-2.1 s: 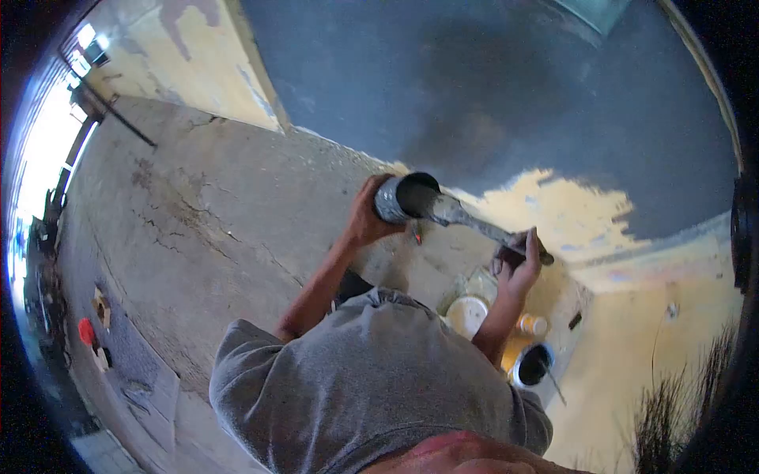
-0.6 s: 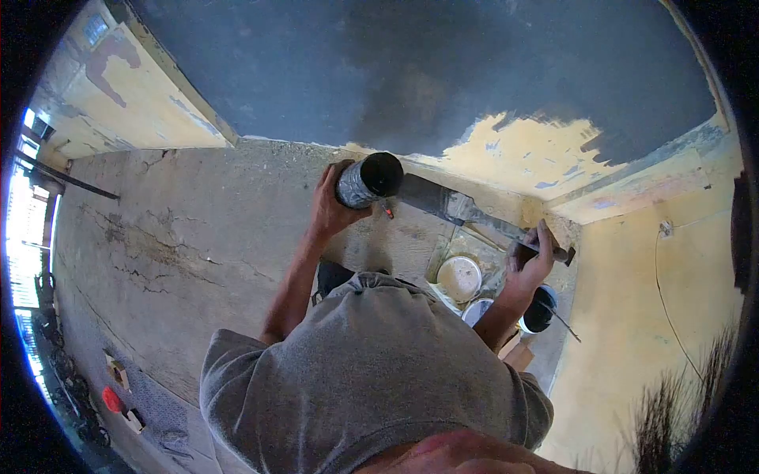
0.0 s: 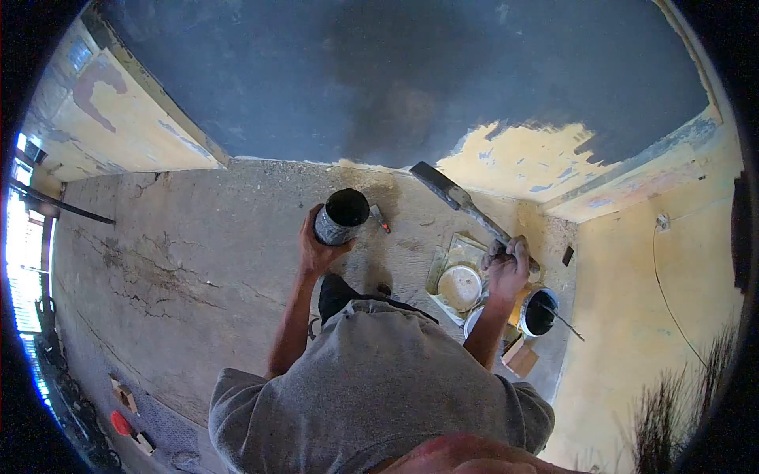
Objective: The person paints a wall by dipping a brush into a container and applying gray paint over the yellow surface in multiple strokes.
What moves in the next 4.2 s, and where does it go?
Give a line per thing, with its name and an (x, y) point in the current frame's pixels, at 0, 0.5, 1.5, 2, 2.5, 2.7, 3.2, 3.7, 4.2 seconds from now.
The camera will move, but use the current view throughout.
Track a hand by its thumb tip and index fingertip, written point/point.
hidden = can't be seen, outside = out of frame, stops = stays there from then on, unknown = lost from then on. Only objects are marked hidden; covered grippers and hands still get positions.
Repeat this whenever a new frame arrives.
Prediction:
small gray paint can: (342, 217) (306, 182) (315, 121) (337, 118) (332, 125) (338, 119) (342, 131) (360, 126) (359, 126)
long-handled paintbrush: (470, 209) (416, 150) (419, 146) (413, 115) (422, 109) (409, 127) (407, 125) (413, 106) (418, 92)
left hand: (353, 240)/(328, 208) (316, 204)/(296, 174) (329, 137)/(307, 117) (352, 131)/(327, 115) (350, 138)/(319, 118) (361, 132)/(327, 116) (362, 146)/(329, 125) (381, 140)/(348, 122) (377, 139)/(348, 121)
right hand: (525, 245)/(511, 245) (485, 193)/(452, 184) (420, 157)/(416, 163) (416, 131)/(418, 143) (421, 120)/(417, 131) (413, 138)/(412, 149) (412, 141)/(413, 145) (418, 128)/(417, 135) (420, 107)/(419, 119)

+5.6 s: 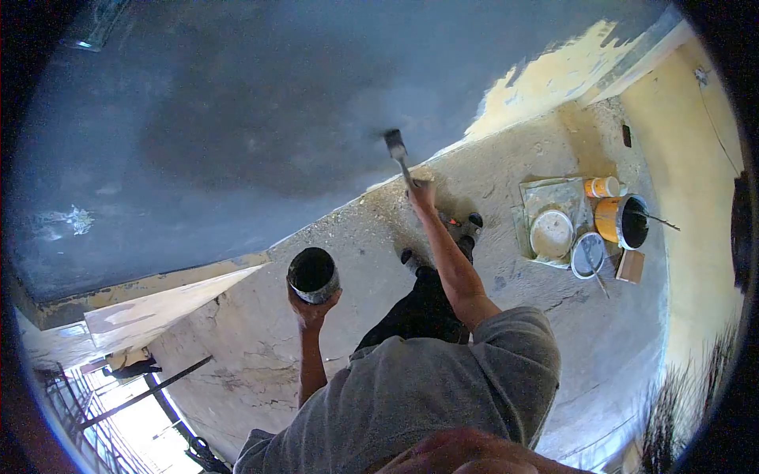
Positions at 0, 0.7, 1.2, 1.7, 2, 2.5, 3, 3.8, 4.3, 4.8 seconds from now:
small gray paint can: (313, 275) (293, 293) (298, 279) (296, 275) (300, 271) (305, 270) (306, 271) (317, 270) (324, 264) (351, 250)
long-handled paintbrush: (402, 164) (402, 190) (380, 161) (397, 158) (387, 147) (414, 161) (406, 146) (411, 141) (432, 144) (443, 149)
left hand: (298, 286)/(305, 268) (318, 306)/(278, 287) (323, 293)/(281, 273) (317, 289)/(281, 269) (321, 287)/(281, 265) (330, 288)/(286, 264) (331, 286)/(293, 261) (343, 290)/(299, 260) (342, 274)/(309, 251) (373, 273)/(331, 240)
right hand: (406, 178)/(410, 192) (398, 192)/(402, 205) (387, 178)/(387, 178) (402, 173)/(402, 185) (395, 166)/(397, 163) (416, 172)/(419, 181) (411, 165)/(410, 167) (427, 161)/(429, 158) (435, 161)/(435, 163) (443, 162)/(443, 168)

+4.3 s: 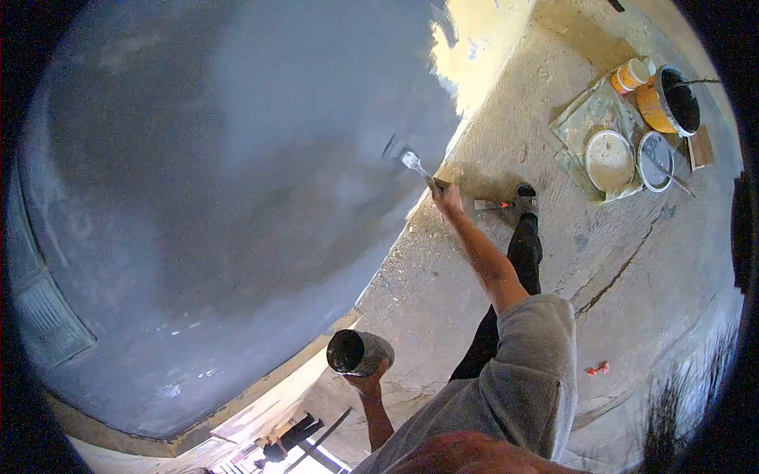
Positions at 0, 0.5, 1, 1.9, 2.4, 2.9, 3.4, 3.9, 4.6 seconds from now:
small gray paint can: (359, 353) (370, 339) (372, 340) (380, 328) (384, 319) (386, 312) (371, 336) (358, 351) (322, 367)
long-handled paintbrush: (416, 166) (429, 164) (408, 154) (404, 133) (469, 141) (427, 118) (383, 128) (429, 177) (473, 227)
left hand: (378, 356)/(341, 347) (399, 352)/(350, 336) (403, 349)/(354, 331) (400, 340)/(367, 319) (401, 329)/(365, 309) (413, 327)/(375, 302) (397, 351)/(363, 323) (364, 365)/(343, 343) (327, 390)/(315, 361)
right hand: (429, 183)/(431, 182) (437, 179)/(443, 183) (424, 175)/(427, 169) (432, 156)/(433, 154) (467, 147)/(473, 152) (447, 138)/(448, 138) (410, 159)/(416, 155) (427, 180)/(447, 191) (469, 233)/(495, 232)

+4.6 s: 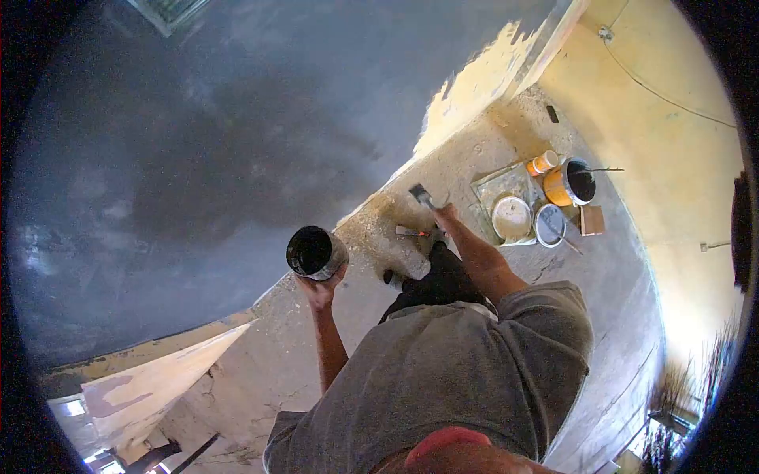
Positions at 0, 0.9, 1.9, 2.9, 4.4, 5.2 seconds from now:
small gray paint can: (317, 254) (343, 355) (291, 351) (311, 354) (391, 403) outside
long-handled paintbrush: (428, 203) (381, 214) (349, 227) (344, 211) hidden (444, 442)
left hand: (320, 275)/(300, 256) (346, 364)/(325, 361) (289, 345)/(266, 339) (301, 326)/(283, 316) (422, 407)/(389, 402) outside
right hand: (426, 204)/(441, 211) (388, 220)/(394, 227) (358, 240)/(362, 242) (353, 224)/(356, 227) (509, 296)/(506, 289) (464, 435)/(458, 428)

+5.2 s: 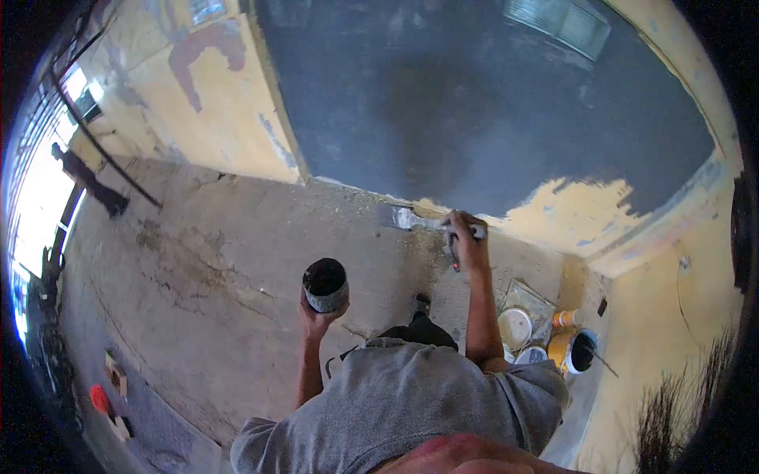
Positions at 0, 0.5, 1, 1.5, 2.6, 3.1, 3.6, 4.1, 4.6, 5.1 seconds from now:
small gray paint can: (325, 286) (398, 304) (405, 308) (376, 272) (368, 294) (398, 290) (478, 283) (560, 270) (580, 223) (589, 174)
long-handled paintbrush: (427, 223) (488, 293) (449, 290) (402, 250) (395, 310) (414, 322) (509, 301) (597, 280) (610, 245) (615, 205)
left hand: (346, 306)/(324, 281) (395, 327)/(385, 291) (404, 329)/(395, 292) (385, 300)/(371, 270) (377, 307)/(351, 267) (404, 300)/(387, 262) (481, 297)/(474, 261) (556, 286)/(560, 253) (580, 239)/(577, 212) (587, 184)/(586, 166)
right hand: (456, 216)/(448, 223) (527, 279)/(522, 289) (460, 273)/(456, 269) (404, 235)/(406, 249) (404, 327)/(395, 313) (425, 340)/(417, 318) (506, 308)/(504, 297) (594, 282)/(595, 275) (627, 257)/(624, 257) (631, 223)/(626, 219)

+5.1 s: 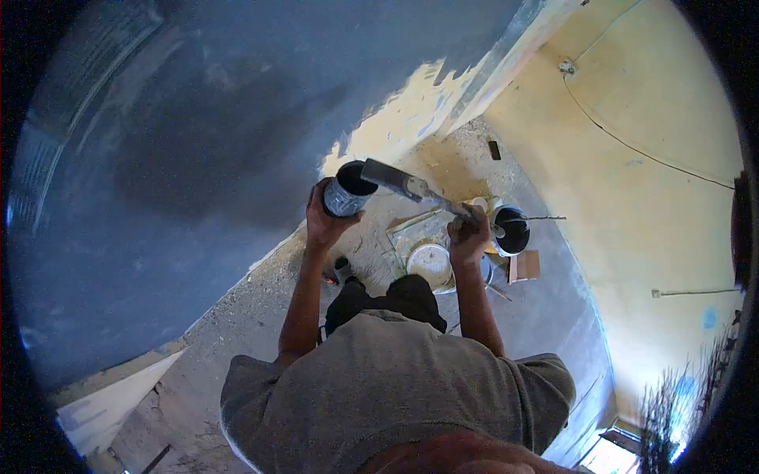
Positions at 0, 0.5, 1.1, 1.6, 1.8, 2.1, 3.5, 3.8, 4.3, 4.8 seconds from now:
small gray paint can: (350, 188) (323, 178) (355, 176) (345, 208) (360, 209) (362, 213) (359, 214) (355, 215) (342, 243) (352, 235)
long-handled paintbrush: (432, 197) (413, 127) (439, 78) (410, 133) (401, 113) (404, 128) (438, 81) (462, 61) (405, 118) (414, 118)
left hand: (361, 213)/(335, 180) (344, 192)/(310, 174) (377, 189)/(340, 174) (371, 218)/(331, 206) (388, 221)/(344, 205) (390, 226)/(347, 207) (385, 225)/(342, 208) (381, 227)/(340, 208) (340, 248)/(325, 238) (361, 235)/(333, 231)
right hand: (481, 211)/(468, 207) (429, 129)/(425, 133) (469, 95)/(459, 94) (419, 136)/(415, 135) (410, 115)/(405, 116) (417, 137)/(411, 134) (456, 84)/(447, 81) (484, 79)/(473, 70) (418, 127)/(415, 126) (427, 128)/(423, 126)

